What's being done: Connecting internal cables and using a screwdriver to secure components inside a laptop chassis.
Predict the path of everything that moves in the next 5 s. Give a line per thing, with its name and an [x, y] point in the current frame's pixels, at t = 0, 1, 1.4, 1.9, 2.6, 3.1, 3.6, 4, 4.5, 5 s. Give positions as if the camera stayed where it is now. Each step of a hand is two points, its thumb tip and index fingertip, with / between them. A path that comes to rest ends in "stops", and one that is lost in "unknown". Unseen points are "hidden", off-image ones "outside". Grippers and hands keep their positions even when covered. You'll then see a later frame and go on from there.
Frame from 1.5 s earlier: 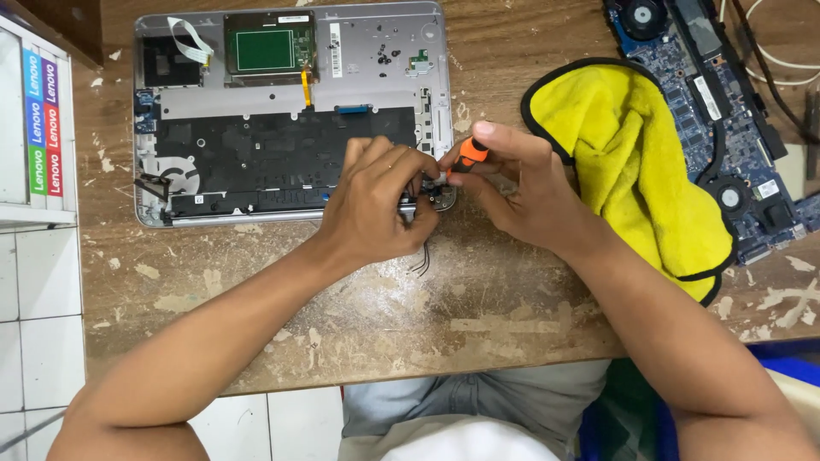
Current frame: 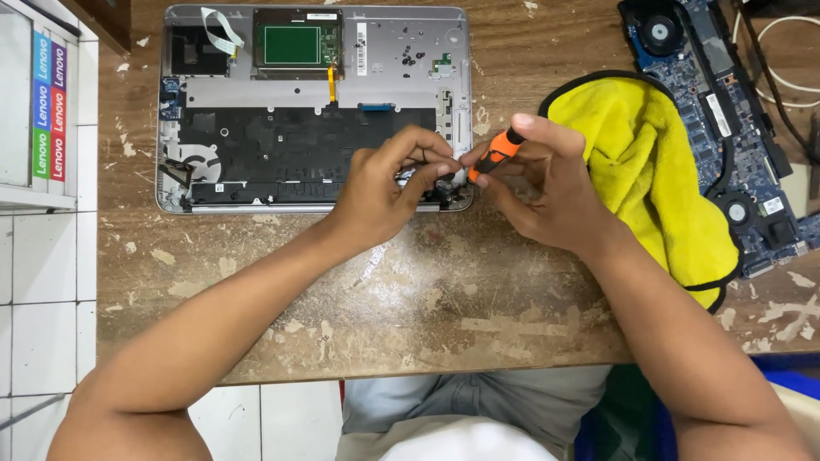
orange and black screwdriver: [496, 154] [500, 155] [504, 149] [504, 150] [503, 152] [505, 149] [510, 150] [518, 145] [528, 130] [532, 137]
silver laptop chassis: [315, 109] [315, 109] [315, 109] [315, 109] [315, 109] [315, 109] [315, 109] [315, 109] [316, 113] [332, 130]
left hand: [447, 164]/[454, 152] [392, 128]/[398, 125] [407, 191]/[399, 185] [397, 193]/[393, 186] [401, 194]/[393, 179] [401, 194]/[396, 182] [405, 187]/[437, 138] [474, 239]/[451, 118] [472, 225]/[461, 131] [421, 297]/[445, 220]
right hand: [482, 182]/[519, 114] [485, 181]/[521, 134] [484, 176]/[528, 130] [484, 175]/[531, 130] [486, 178]/[530, 133] [484, 178]/[532, 131] [484, 179]/[538, 125] [484, 174]/[538, 111] [501, 137]/[534, 73] [506, 131]/[534, 77]

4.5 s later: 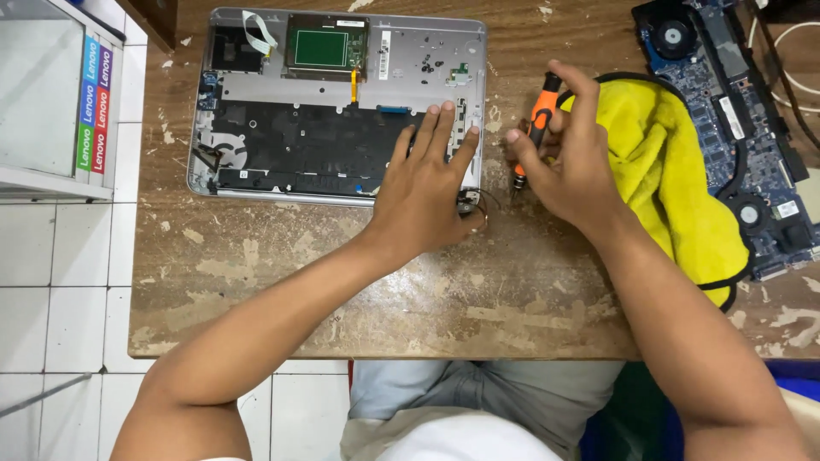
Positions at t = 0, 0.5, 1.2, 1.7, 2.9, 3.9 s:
orange and black screwdriver: [538, 125] [542, 132] [506, 158] [504, 162] [511, 147] [511, 150]
silver laptop chassis: [338, 109] [352, 125] [400, 89] [402, 96] [401, 82] [401, 82]
left hand: [483, 219]/[475, 128] [431, 286]/[456, 212] [345, 248]/[396, 225] [392, 241]/[398, 229] [457, 224]/[458, 157] [443, 199]/[440, 177]
right hand: [512, 133]/[544, 71] [517, 126]/[545, 75] [478, 173]/[500, 103] [477, 173]/[493, 113] [481, 170]/[519, 94] [493, 172]/[548, 98]

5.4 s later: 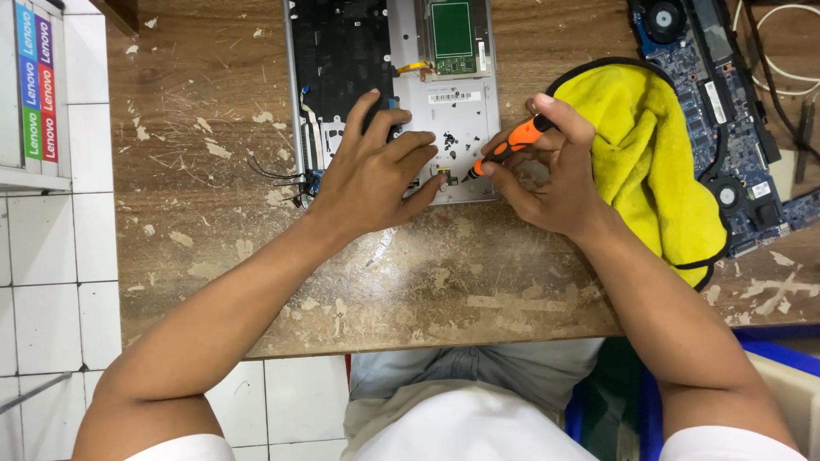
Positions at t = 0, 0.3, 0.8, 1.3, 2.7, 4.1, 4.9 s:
left hand: [440, 177]/[433, 153] [440, 179]/[438, 153] [449, 191]/[450, 140] [447, 184]/[439, 167] [451, 193]/[453, 155] [455, 210]/[460, 164] [452, 225]/[469, 171]

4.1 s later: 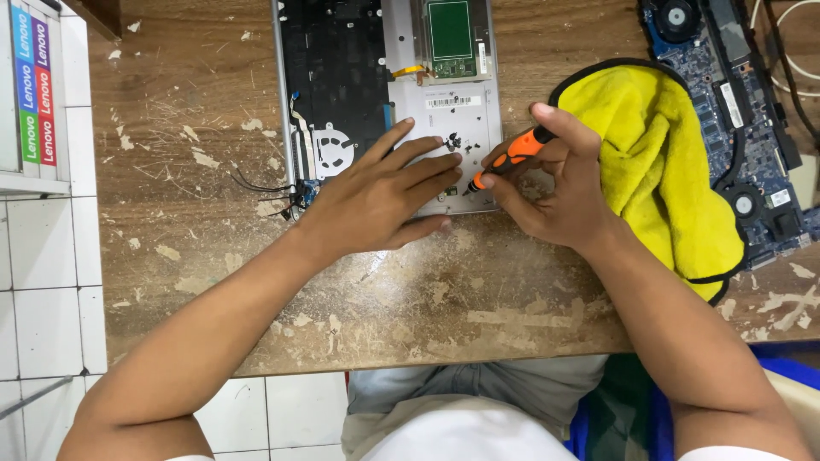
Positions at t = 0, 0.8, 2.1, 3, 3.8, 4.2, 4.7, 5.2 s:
orange and black screwdriver: [510, 156] [510, 156] [510, 157] [539, 162] [537, 164] [536, 167] [535, 168] [536, 158]
left hand: [453, 222]/[459, 174] [450, 238]/[468, 181] [453, 248]/[473, 179] [465, 244]/[479, 159] [467, 245]/[476, 161] [465, 252]/[487, 177] [475, 244]/[490, 153] [421, 164]/[474, 128]
right hand: [485, 178]/[538, 114] [484, 179]/[539, 116] [485, 180]/[538, 117] [517, 165]/[568, 122] [515, 172]/[568, 125] [513, 173]/[568, 127] [512, 175]/[564, 133] [509, 165]/[565, 121]

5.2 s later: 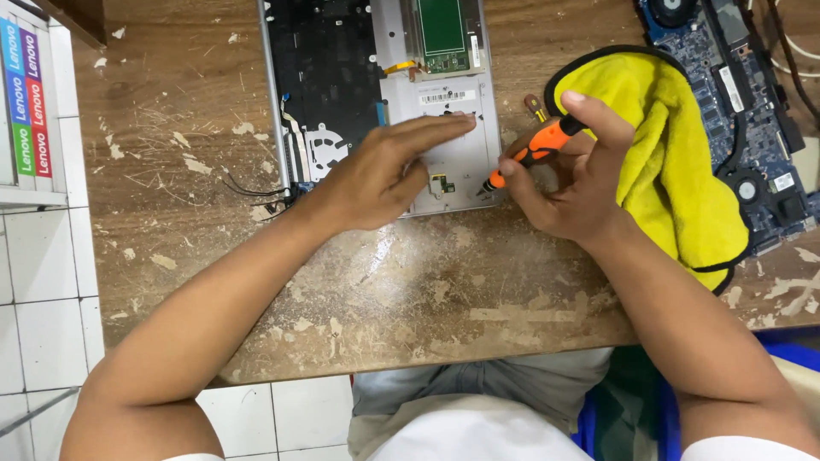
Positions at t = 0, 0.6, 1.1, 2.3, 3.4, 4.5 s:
orange and black screwdriver: [533, 151] [498, 160] [472, 165] hidden [461, 170] [447, 168]
left hand: [416, 161]/[468, 123] [415, 155]/[460, 139] [421, 159]/[464, 153] [604, 181]/[634, 156] [456, 182]/[495, 152] [452, 183]/[464, 146]
right hand: [505, 159]/[562, 112] [479, 177]/[530, 123] [457, 182]/[489, 120] [458, 211]/[452, 212] [433, 180]/[432, 171] [452, 183]/[425, 168]

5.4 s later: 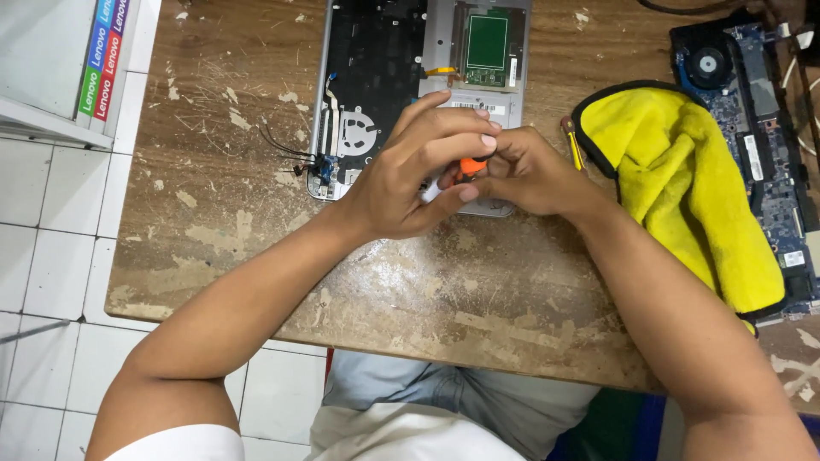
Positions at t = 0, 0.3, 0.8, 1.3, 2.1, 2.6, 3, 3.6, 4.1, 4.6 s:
left hand: [479, 195]/[493, 144] [475, 200]/[493, 145] [471, 199]/[488, 139] [472, 198]/[487, 139] [465, 202]/[484, 132] [466, 202]/[483, 125] [469, 201]/[485, 122] [472, 205]/[489, 130] [467, 201]/[490, 136] [480, 182]/[469, 144]
right hand: [464, 194]/[446, 160] [453, 202]/[441, 154] [459, 193]/[447, 145] [459, 194]/[443, 165] [459, 185]/[441, 164] [462, 171]/[444, 170] [460, 171]/[433, 169] [455, 202]/[438, 151] [456, 193]/[444, 152] [452, 194]/[441, 165]

